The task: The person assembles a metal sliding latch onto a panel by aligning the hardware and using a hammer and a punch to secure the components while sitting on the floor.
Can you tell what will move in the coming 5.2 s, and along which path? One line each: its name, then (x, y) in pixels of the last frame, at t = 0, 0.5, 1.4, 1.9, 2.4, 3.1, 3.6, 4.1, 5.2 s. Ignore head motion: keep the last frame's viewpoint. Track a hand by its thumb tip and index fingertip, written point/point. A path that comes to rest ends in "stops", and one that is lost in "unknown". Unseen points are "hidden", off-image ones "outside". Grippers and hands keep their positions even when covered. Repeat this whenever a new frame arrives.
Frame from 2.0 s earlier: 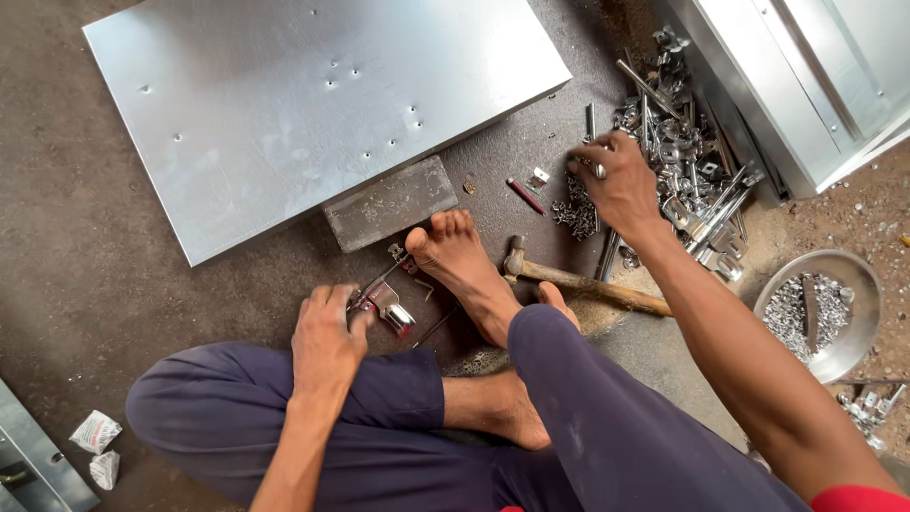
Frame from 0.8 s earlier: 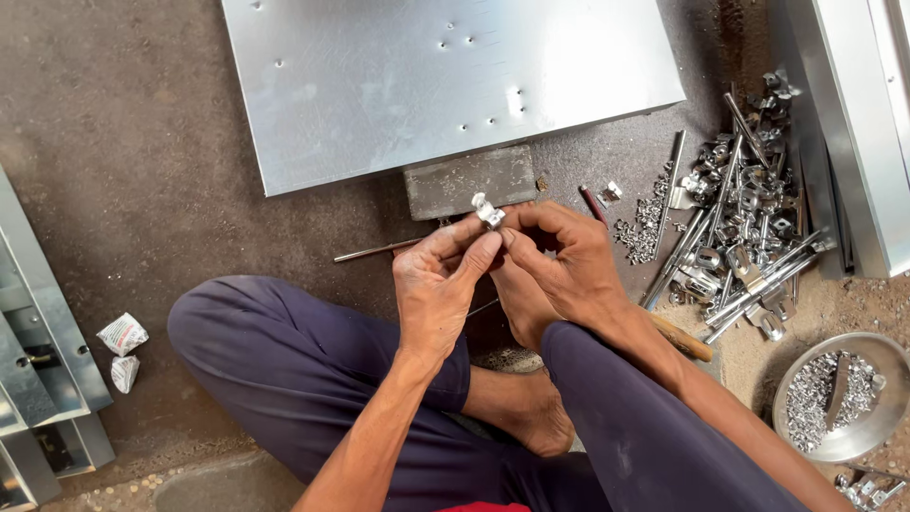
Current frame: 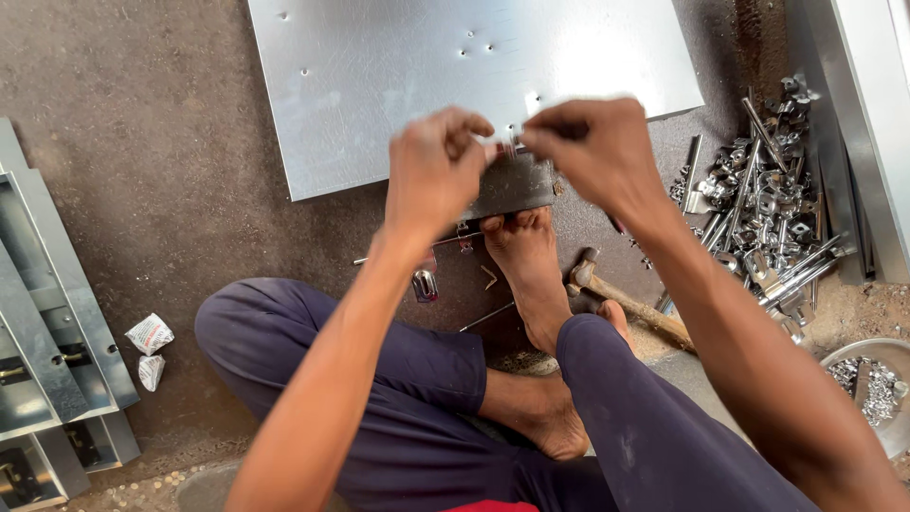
shallow sheet-metal door panel: (476, 50) (476, 50) outside (444, 10) outside (420, 54) (385, 53) (411, 71) (463, 41)
wooden-handled hammer: (628, 303) (628, 303) (628, 303) (628, 303) (628, 303) (628, 303) (645, 285) (555, 201) (625, 47)
rectangular iron anvil block: (500, 186) (500, 186) (500, 186) (484, 141) (471, 101) (486, 140) (498, 168) stops
small steel latch bracket: (513, 145) (503, 125) hidden hidden hidden hidden hidden hidden hidden
left hand: (487, 155)/(484, 154) (481, 123)/(484, 114) (521, 169)/(531, 169) (459, 115)/(472, 124) (411, 38)/(422, 44) (467, 186)/(466, 181) (449, 173)/(442, 163) (457, 183)/(420, 152) (480, 156)/(477, 154)
right hand: (529, 145)/(531, 133) (523, 115)/(517, 99) (591, 37)/(597, 78) (538, 130)/(512, 123) (441, 114)/(500, 84) (607, 190)/(612, 181) (663, 327)/(670, 305) (577, 255)/(588, 264) (574, 134)/(607, 118)

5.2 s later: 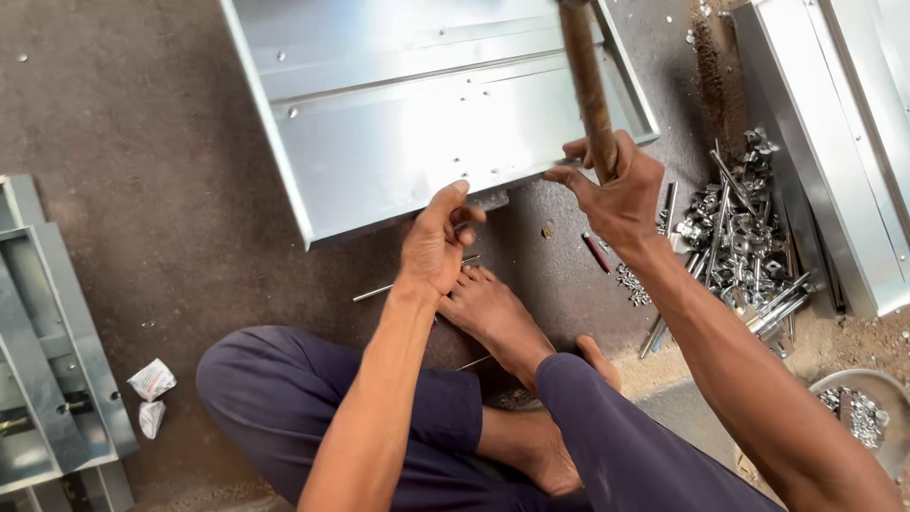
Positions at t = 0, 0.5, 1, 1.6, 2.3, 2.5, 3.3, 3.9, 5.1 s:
shallow sheet-metal door panel: (441, 82) (465, 87) (470, 99) (456, 75) (474, 38) (474, 38) (474, 38) (474, 38) outside
wooden-handled hammer: (590, 85) (580, 197) (582, 228) (585, 268) (581, 296) stops
small steel latch bracket: (615, 222) (615, 222) (615, 222) (615, 222) (592, 211) (583, 207) (556, 212) (559, 224) outside
left hand: (461, 184)/(459, 182) (461, 201)/(413, 167) (457, 199)/(415, 169) (454, 196)/(443, 206) (575, 218)/(567, 191) (576, 220)/(565, 200) (545, 221)/(547, 215) (547, 229)/(547, 221) unknown
right hand: (549, 162)/(579, 147) (599, 276)/(583, 280) (612, 278)/(608, 283) (607, 308)/(621, 310) (673, 178)/(680, 171) (662, 151)/(666, 135) (591, 215)/(586, 200) (562, 232)/(554, 214) outside

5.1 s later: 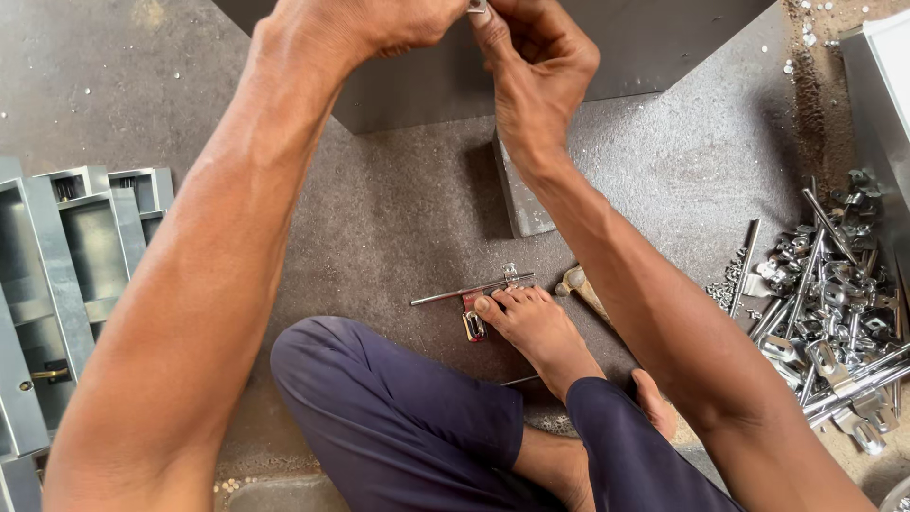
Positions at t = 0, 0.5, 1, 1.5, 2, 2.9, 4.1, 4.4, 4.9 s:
shallow sheet-metal door panel: (483, 43) (476, 43) (508, 35) (543, 128) (545, 112) (536, 156) (541, 157) (546, 150) (549, 129)
wooden-handled hammer: (590, 296) (590, 296) (590, 296) (590, 296) (590, 296) (601, 329) (846, 412) (875, 483) (637, 322)
small steel latch bracket: (478, 6) (473, 8) (497, 68) hidden hidden hidden hidden hidden hidden
right hand: (479, 9)/(485, 1) (487, 11)/outside (496, 82)/(499, 80) (581, 200)/(579, 207) (573, 191)/(579, 198) (595, 285)/(615, 269) (677, 375)/(668, 366) (623, 354)/(629, 356) (668, 360)/(693, 329)

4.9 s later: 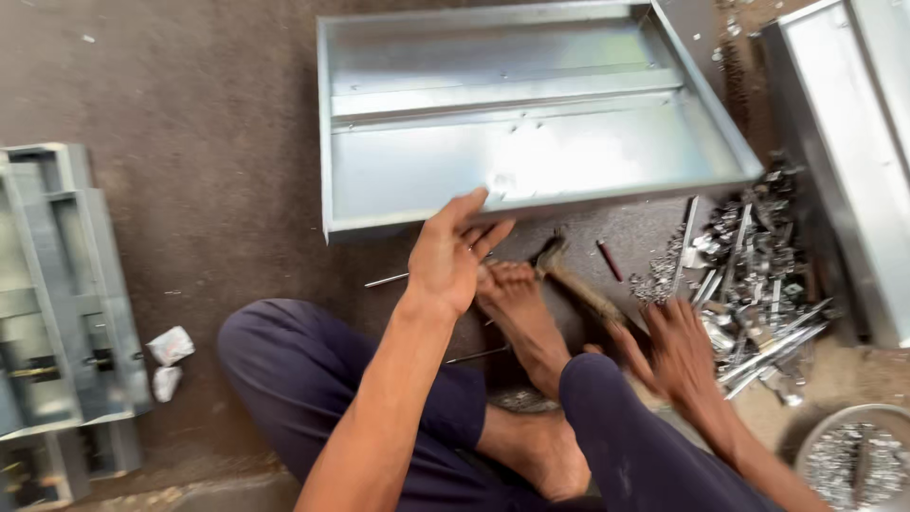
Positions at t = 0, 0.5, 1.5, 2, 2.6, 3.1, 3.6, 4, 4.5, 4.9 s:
shallow sheet-metal door panel: (512, 107) (524, 93) (522, 106) (526, 111) (526, 106) (526, 82) (465, 81) (558, 110) (516, 143) (527, 149)
wooden-handled hammer: (590, 296) (591, 295) (592, 292) (568, 238) (575, 274) (575, 288) (642, 324) stops
rectangular iron anvil block: hidden (528, 210) (485, 234) (485, 234) (485, 234) (485, 234) (485, 234) (485, 234) hidden hidden
sliding latch bolt with red-labelled hasp: (401, 277) (401, 277) (401, 277) (401, 277) (401, 277) (401, 277) (401, 277) (398, 270) (329, 234) (484, 179)
small steel latch bracket: hidden hidden hidden hidden hidden hidden hidden (426, 85) (423, 121) (437, 131)
small steel latch bracket: hidden hidden hidden hidden hidden hidden hidden (449, 117) (434, 161) (437, 167)
left hand: (473, 199)/(481, 194) (480, 154)/(480, 151) (421, 172)/(389, 186) (419, 192)/(381, 191) (423, 193)/(394, 181) (454, 245)/(428, 195) (426, 152)/(432, 157) (442, 289)/(442, 262) (337, 218)/(327, 209) (528, 185)/(539, 169)
right hand: (617, 333)/(639, 305) (487, 253)/(480, 206) (617, 334)/(635, 315) (601, 299)/(598, 315) (493, 277)/(500, 263) (590, 336)/(607, 321) (529, 322)/(523, 299) (622, 239)/(600, 249) (555, 292)/(533, 304) (695, 243)/(696, 230)

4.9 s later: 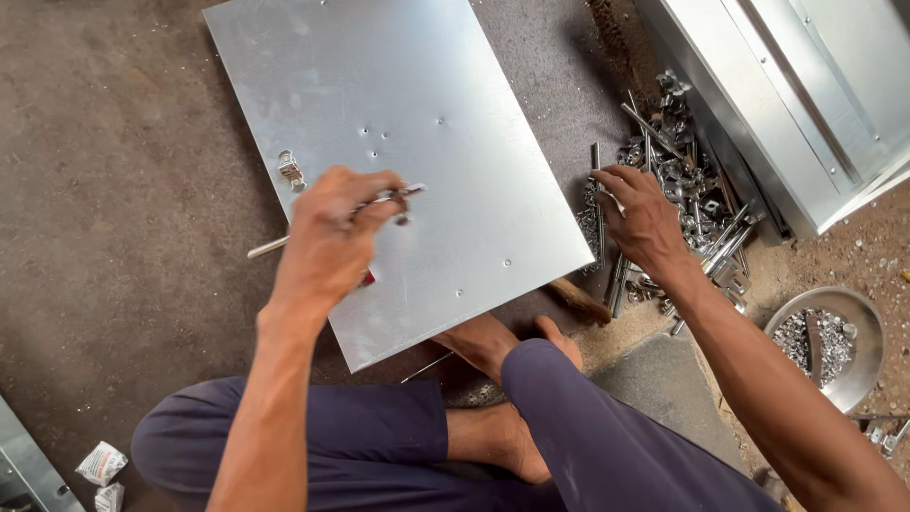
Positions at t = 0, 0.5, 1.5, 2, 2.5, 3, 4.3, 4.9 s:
shallow sheet-metal door panel: (398, 156) (398, 156) (398, 156) (398, 156) (398, 156) (398, 156) (545, 63) (376, 178)
rectangular iron anvil block: (327, 306) (327, 306) (327, 306) (327, 306) (327, 306) (327, 306) (327, 306) (340, 273)
sliding latch bolt with red-labelled hasp: (338, 220) (404, 171) (354, 153) (332, 159) (328, 158) (325, 159) hidden (454, 275)
left hand: (393, 207)/(401, 186) (472, 185)/(476, 173) (403, 141)/(404, 129) (370, 155)/(357, 145) (362, 154)/(353, 137) (360, 152)/(357, 140) (532, 234)/outside (372, 340)/(378, 318)
right hand: (598, 197)/(597, 183) (579, 218)/(579, 211) (528, 128)/(528, 126) (371, 120)/(373, 121) (353, 103)/(357, 96) (376, 149)/(391, 120) outside (452, 206)/(412, 206)

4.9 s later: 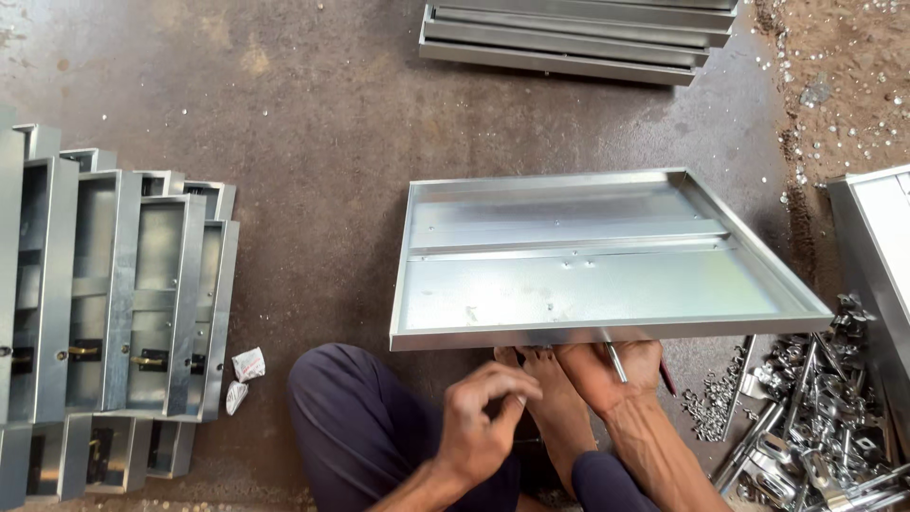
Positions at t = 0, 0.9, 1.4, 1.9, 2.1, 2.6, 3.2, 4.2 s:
shallow sheet-metal door panel: (583, 256) (531, 184) (530, 175) (525, 220) (524, 222) (527, 222) (525, 229) (576, 201)
wooden-handled hammer: (693, 428) (693, 428) (693, 428) (672, 388) (645, 315) (634, 240) (628, 271) (682, 219)
rectangular iron anvil block: (530, 293) (554, 289) (588, 251) hidden hidden hidden hidden hidden
sliding latch bolt with red-labelled hasp: (613, 358) (554, 270) (551, 260) (560, 345) (563, 346) (564, 341) (563, 346) (599, 310)
left hand: (527, 376)/(540, 361) (476, 220)/(512, 212) (494, 209)/(514, 198) (509, 270)/(530, 263) (510, 268)/(531, 262) (509, 264)/(531, 260) (514, 265)/(538, 262) (603, 377)/(606, 342)
right hand: (632, 303)/(596, 290) (542, 330)/(591, 259) (591, 244)/(606, 251) (704, 447)/(715, 450) (678, 391)/(670, 387) (667, 326)/(659, 355) (663, 340)/(666, 373) (672, 292)/(703, 285)

